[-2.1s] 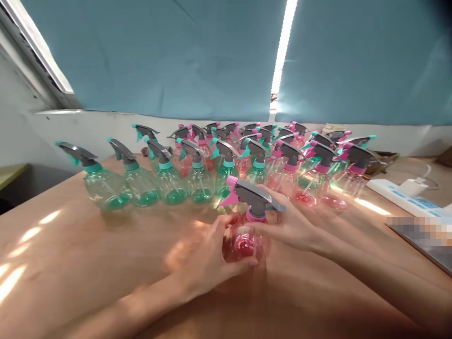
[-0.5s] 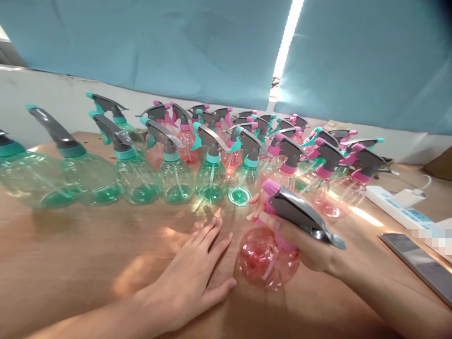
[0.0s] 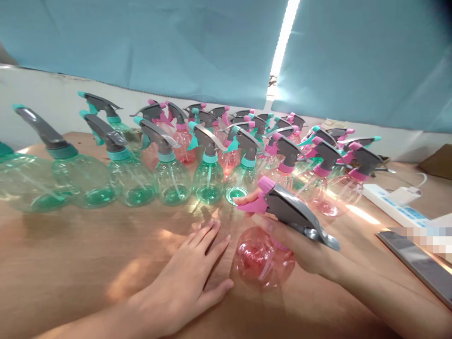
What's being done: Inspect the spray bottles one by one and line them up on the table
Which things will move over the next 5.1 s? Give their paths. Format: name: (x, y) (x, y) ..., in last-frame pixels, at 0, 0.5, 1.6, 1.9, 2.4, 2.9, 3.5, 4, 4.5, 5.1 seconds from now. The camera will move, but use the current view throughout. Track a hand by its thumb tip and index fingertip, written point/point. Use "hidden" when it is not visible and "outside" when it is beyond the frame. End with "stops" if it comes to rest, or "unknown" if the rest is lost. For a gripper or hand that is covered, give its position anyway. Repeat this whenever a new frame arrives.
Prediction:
right hand: (253, 219)/(244, 211) (251, 219)/(244, 209) (246, 218)/(273, 228) (251, 222)/(270, 228) (253, 224)/(250, 214) (250, 226)/(242, 215) (249, 222)/(242, 213) (258, 221)/(260, 232) (251, 221)/(245, 221) (253, 224)/(244, 212)

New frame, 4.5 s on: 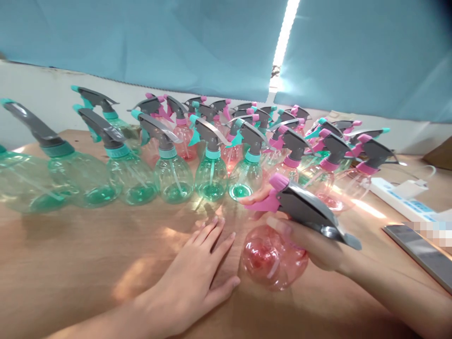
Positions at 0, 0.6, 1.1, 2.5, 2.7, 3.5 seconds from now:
pink spray bottle: (278, 246) (278, 245) (278, 245) (281, 246) (284, 248) (280, 255)
right hand: (260, 219)/(253, 218) (263, 222)/(251, 209) (264, 225)/(240, 194) (263, 221)/(264, 227) (264, 225)/(272, 232) (260, 230)/(294, 253)

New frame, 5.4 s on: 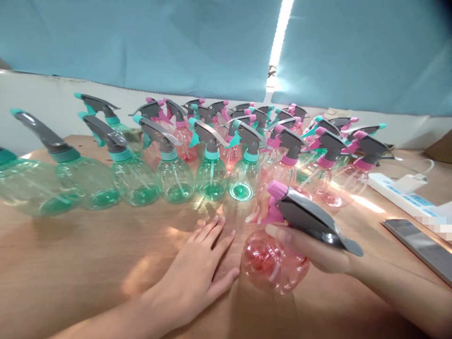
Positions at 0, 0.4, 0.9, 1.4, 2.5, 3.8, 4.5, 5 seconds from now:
pink spray bottle: (278, 250) (278, 250) (275, 250) (273, 248) (338, 250) (384, 177) (378, 181) (378, 181)
left hand: (236, 269)/(234, 237) (237, 269)/(234, 235) (237, 269)/(234, 239) (237, 269)/(236, 235) (262, 266)/(263, 243) (356, 234)/(356, 218) (354, 232)/(356, 218) (310, 235)/(313, 221)
right hand: (261, 228)/(271, 228) (264, 235)/(257, 218) (257, 233)/(238, 233) (250, 247)/(258, 227) (357, 270)/(350, 243) (384, 168)/(405, 178) (402, 178)/(415, 163) (329, 244)/(317, 221)

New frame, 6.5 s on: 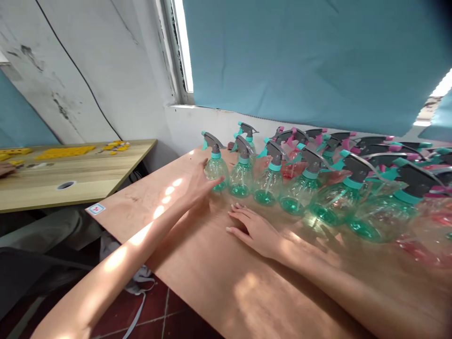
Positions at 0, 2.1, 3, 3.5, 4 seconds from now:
green spray bottle: (216, 170) hidden outside outside outside
left hand: (223, 177)/(209, 158) (427, 308)/(417, 257) (386, 278)/(379, 254) (385, 277)/(377, 253) (388, 278)/(375, 253)

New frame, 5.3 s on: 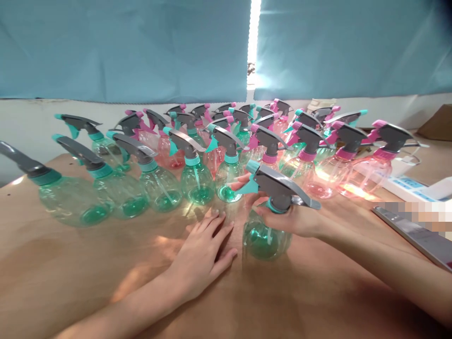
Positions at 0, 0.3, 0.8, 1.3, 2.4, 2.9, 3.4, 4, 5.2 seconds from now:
right hand: (259, 209)/(232, 188) (261, 209)/(234, 183) (264, 210)/(252, 207) (265, 211)/(239, 196) (253, 208)/(231, 176) (253, 210)/(229, 178) (255, 209)/(231, 178) (257, 209)/(231, 177) (261, 214)/(256, 210)

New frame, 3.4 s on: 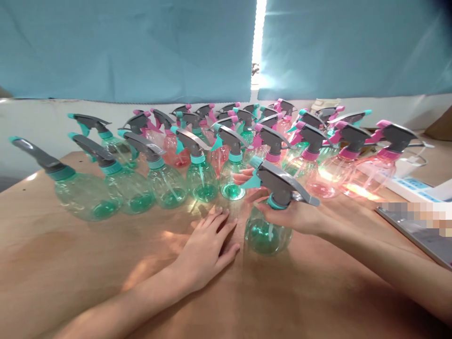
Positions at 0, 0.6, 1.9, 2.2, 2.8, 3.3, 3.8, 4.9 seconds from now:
right hand: (258, 205)/(236, 175) (261, 205)/(236, 174) (264, 210)/(260, 206) (261, 209)/(240, 182) (261, 209)/(241, 182) (259, 209)/(234, 177) (259, 209)/(237, 179) (264, 208)/(256, 204)

